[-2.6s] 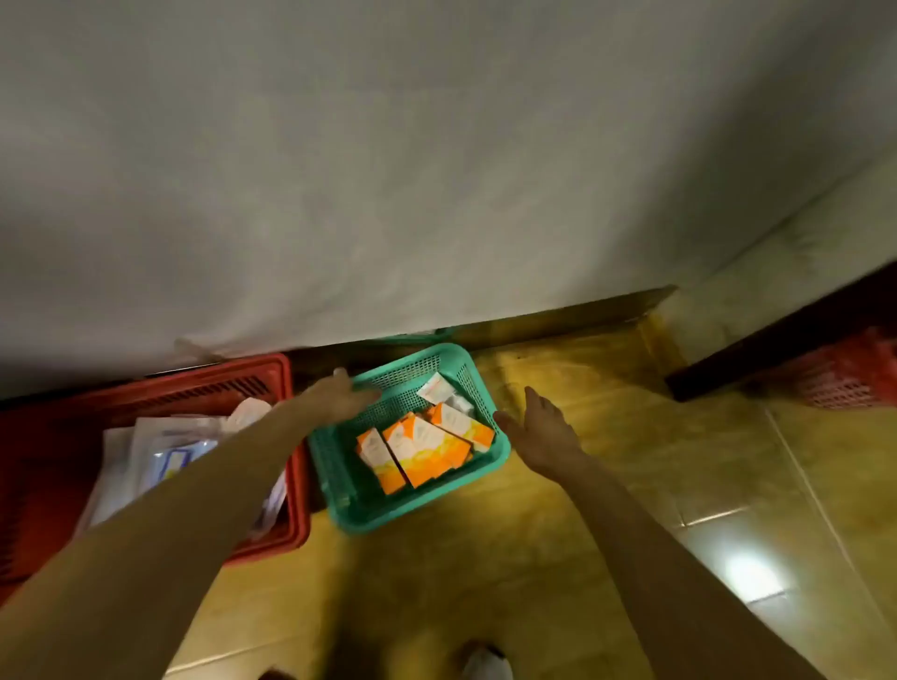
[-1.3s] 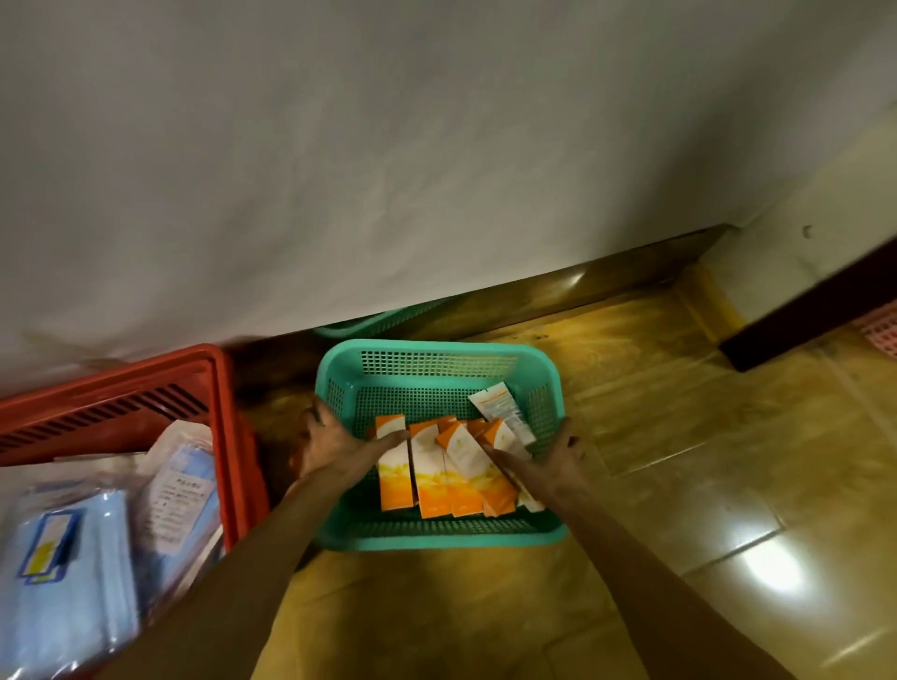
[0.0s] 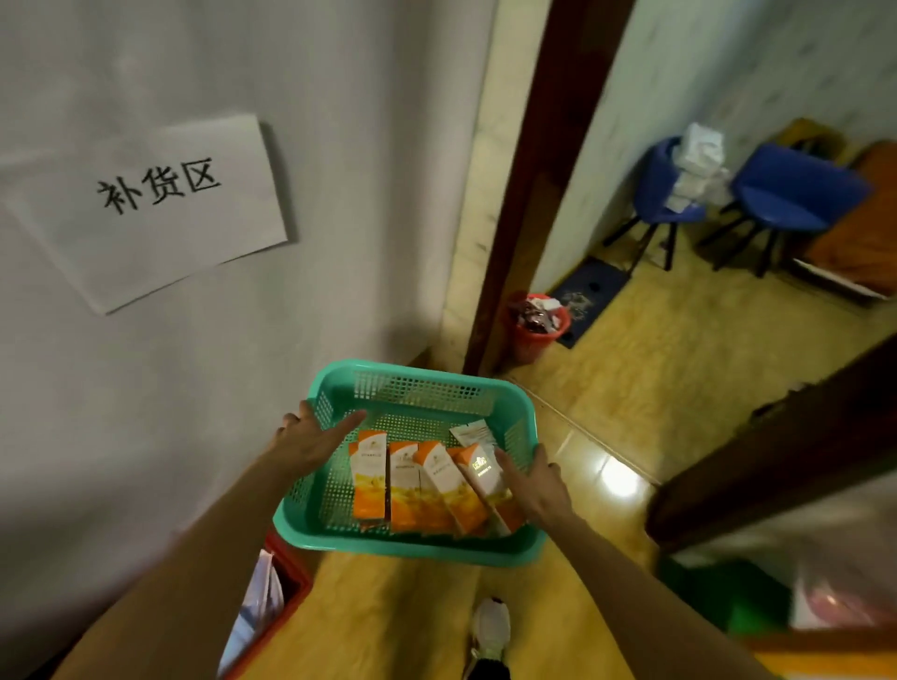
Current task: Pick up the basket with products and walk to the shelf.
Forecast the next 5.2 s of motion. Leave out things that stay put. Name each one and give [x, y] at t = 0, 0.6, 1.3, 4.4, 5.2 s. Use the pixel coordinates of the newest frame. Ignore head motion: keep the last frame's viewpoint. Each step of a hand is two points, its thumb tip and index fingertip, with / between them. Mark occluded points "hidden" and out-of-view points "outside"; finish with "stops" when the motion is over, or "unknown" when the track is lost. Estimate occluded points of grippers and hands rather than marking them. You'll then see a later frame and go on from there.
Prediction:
green plastic basket: [413, 463] outside outside outside outside
orange and white box: [369, 477] outside outside outside outside
orange and white box: [451, 488] outside outside outside outside
white tube with orange stripe: [475, 437] outside outside outside outside
left hand: [368, 411]/[310, 403] [638, 644]/[532, 557] outside outside outside
right hand: [496, 448]/[530, 445] outside outside outside outside

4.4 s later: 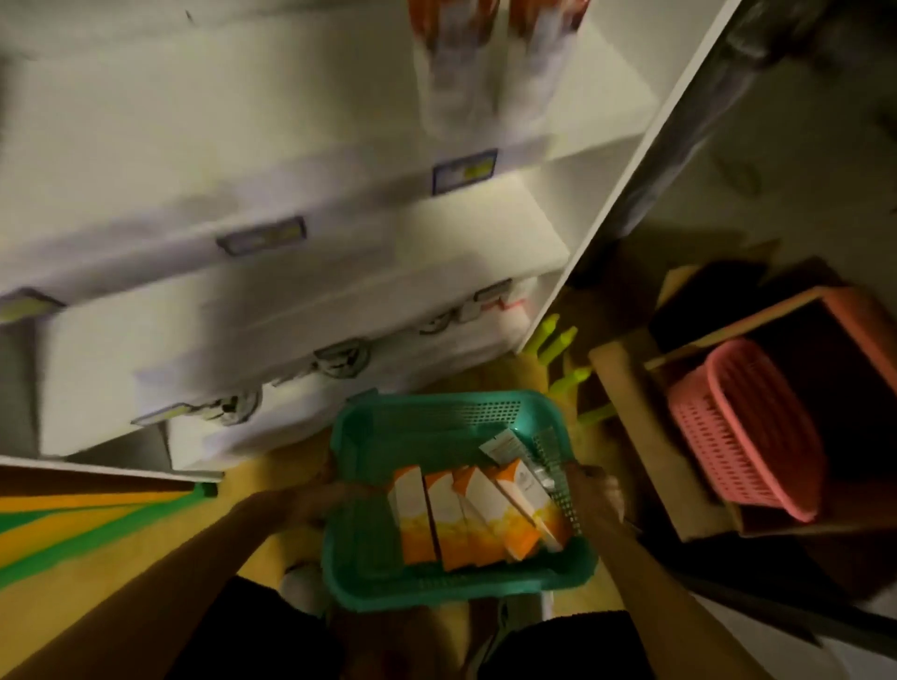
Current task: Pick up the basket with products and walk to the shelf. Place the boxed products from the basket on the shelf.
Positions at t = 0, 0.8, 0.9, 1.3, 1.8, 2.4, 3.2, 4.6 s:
green plastic basket: [457, 498] [430, 536] [437, 529] [463, 503] [465, 477] stops
orange and white box: [412, 515] [392, 535] [401, 528] [428, 507] [437, 487] [437, 487] [430, 494] [345, 425]
orange and white box: [496, 512] [466, 538] [473, 536] [489, 517] [484, 497] [479, 476] [487, 468] [433, 389]
white tube with orange stripe: [509, 451] [496, 473] [500, 473] [511, 466] [511, 454] stops
left hand: [375, 482]/[354, 453] [383, 516]/[381, 495] [393, 506]/[387, 488] [419, 483]/[407, 467] [431, 456]/[398, 417] [434, 469]/[434, 445] [435, 482]/[434, 440] [359, 416]/[348, 373]
right hand: [566, 463]/[563, 486] [519, 502]/[531, 500] [516, 509]/[535, 509] [531, 493]/[546, 496] [513, 478]/[540, 463] [470, 483]/[484, 463] [482, 469]/[492, 462] [436, 397]/[470, 383]

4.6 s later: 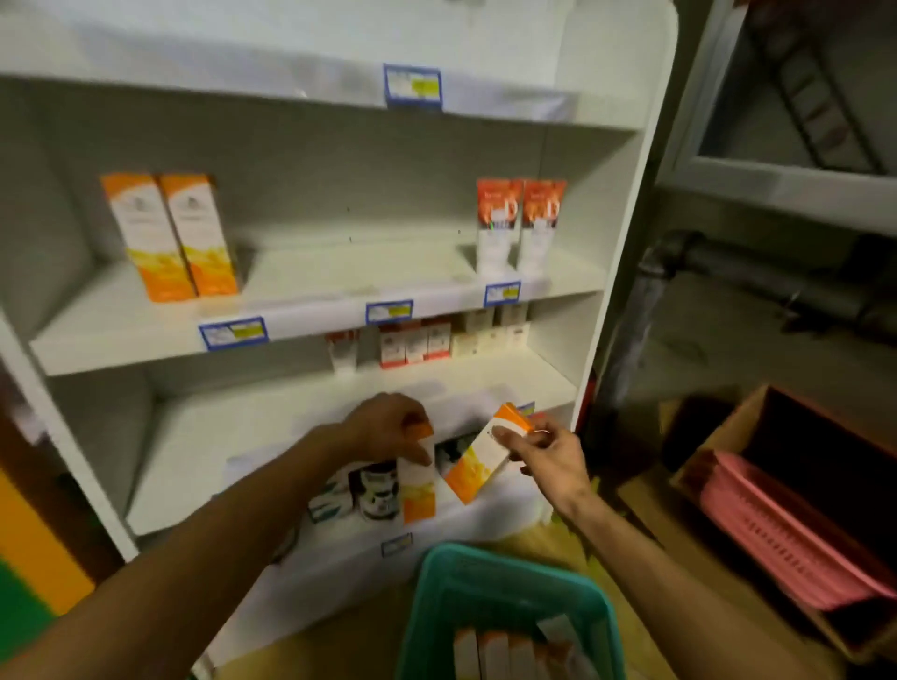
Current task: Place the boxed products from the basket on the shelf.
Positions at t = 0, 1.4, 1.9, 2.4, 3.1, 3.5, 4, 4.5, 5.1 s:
orange and white box: [416, 477] [300, 244] [287, 221] stops
orange and white box: [488, 453] [328, 237] [332, 227] stops
orange and white box: [465, 655] [465, 655] [465, 655] [465, 655] [465, 655] [465, 655] [470, 679] [468, 678] [462, 606]
orange and white box: hidden hidden hidden hidden hidden hidden hidden outside [511, 635]
left hand: [431, 461]/[421, 431] [294, 213]/[274, 152] [355, 260]/[339, 182] [478, 534]/[471, 479] [495, 636]/[489, 602] [479, 632]/[470, 609] [477, 656]/[473, 617] [468, 662]/[463, 634] [467, 605]/[471, 579]
right hand: [496, 435]/[520, 436] [339, 225]/[360, 194] [422, 318]/[452, 280] [526, 552]/[549, 506] [524, 634]/[530, 597] [508, 657]/[514, 631] [494, 664]/[501, 636] [498, 667]/[505, 636] [514, 632]/[524, 602]

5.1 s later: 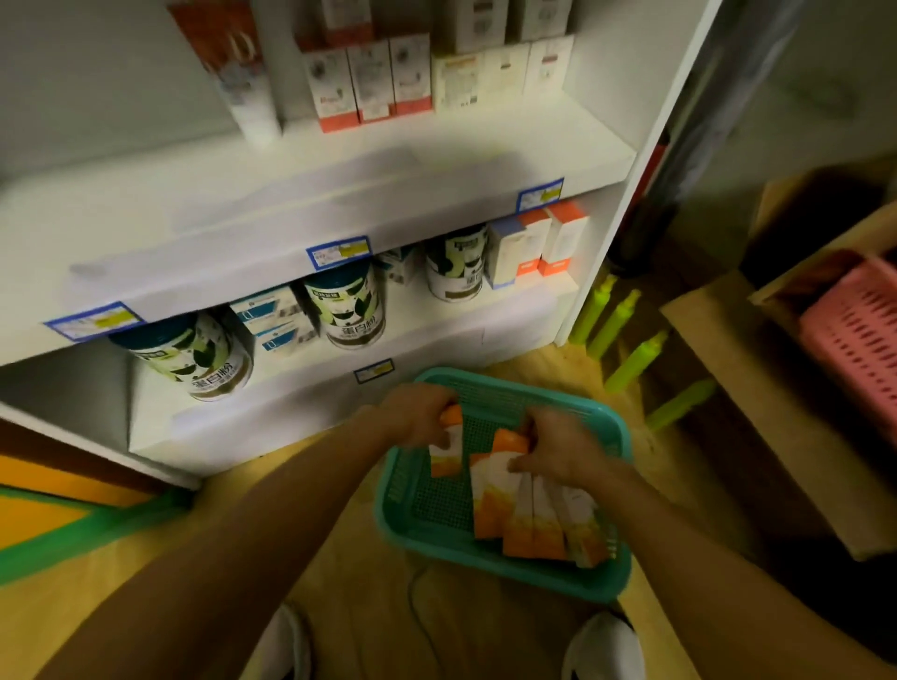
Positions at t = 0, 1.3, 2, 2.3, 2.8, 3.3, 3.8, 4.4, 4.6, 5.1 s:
orange and white box: [446, 440] hidden outside outside outside stops
orange and white box: [505, 465] outside outside outside outside stops

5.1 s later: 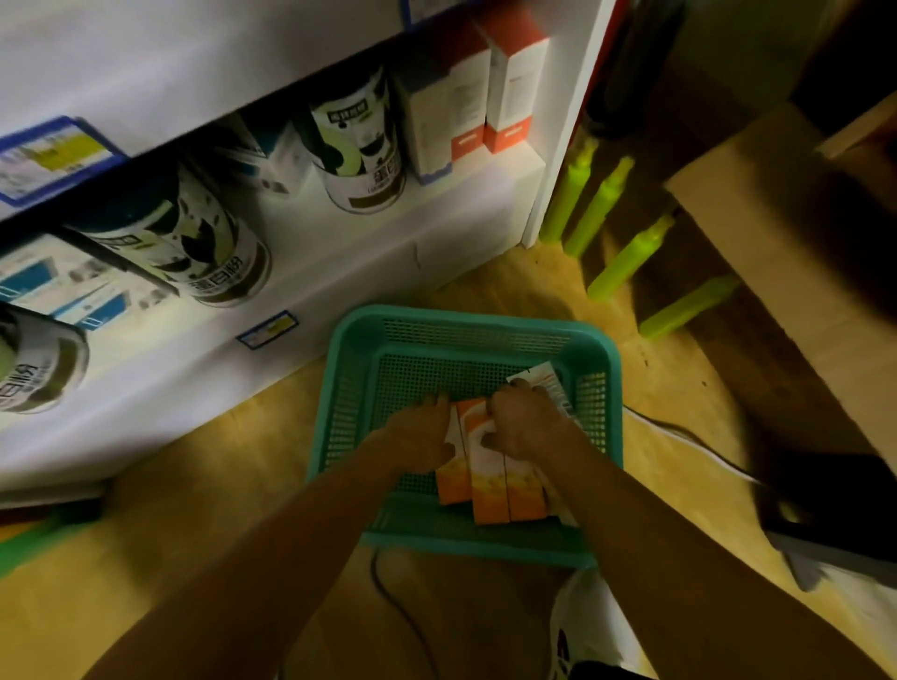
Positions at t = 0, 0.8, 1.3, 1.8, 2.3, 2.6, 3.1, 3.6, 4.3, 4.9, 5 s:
orange and white box: [451, 457] [422, 427] [311, 356] hidden hidden hidden hidden hidden hidden hidden hidden
orange and white box: [486, 470] [480, 431] [415, 344] hidden hidden hidden hidden hidden hidden hidden hidden
left hand: [454, 446]/[443, 392] [427, 436]/[420, 390] [296, 367]/[301, 285] unknown
right hand: [483, 434]/[494, 413] [481, 433]/[492, 405] [407, 345]/[431, 287] unknown

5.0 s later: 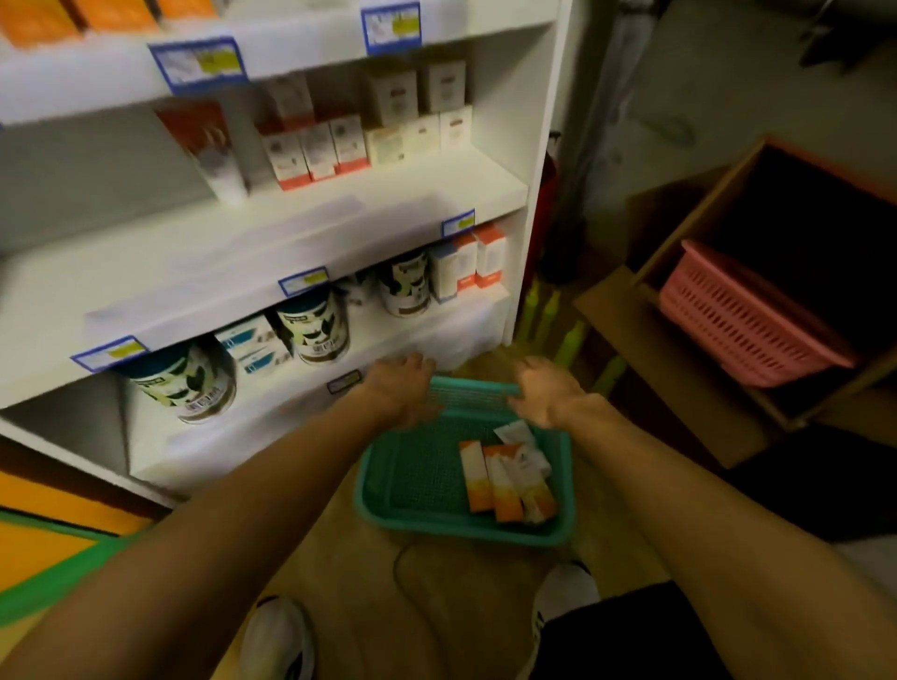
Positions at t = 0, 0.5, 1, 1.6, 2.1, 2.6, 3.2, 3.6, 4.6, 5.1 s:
orange and white box: [475, 475] [475, 475] [475, 475] [478, 479] [470, 459] [420, 391] [251, 200] outside outside outside
white tube with orange stripe: [520, 442] [520, 442] [514, 427] [513, 439] [510, 425] [478, 372] [339, 188] outside outside outside
left hand: [445, 401]/[433, 358] [476, 450]/[465, 433] [477, 459]/[469, 436] [474, 461]/[469, 449] [469, 449]/[461, 440] [427, 390]/[422, 371] [267, 169]/[256, 137] outside outside outside
right hand: [504, 394]/[511, 364] [508, 449]/[518, 436] [493, 436]/[508, 437] [508, 444]/[518, 449] [507, 430]/[519, 419] [472, 381]/[478, 364] [325, 202]/[335, 159] outside outside outside

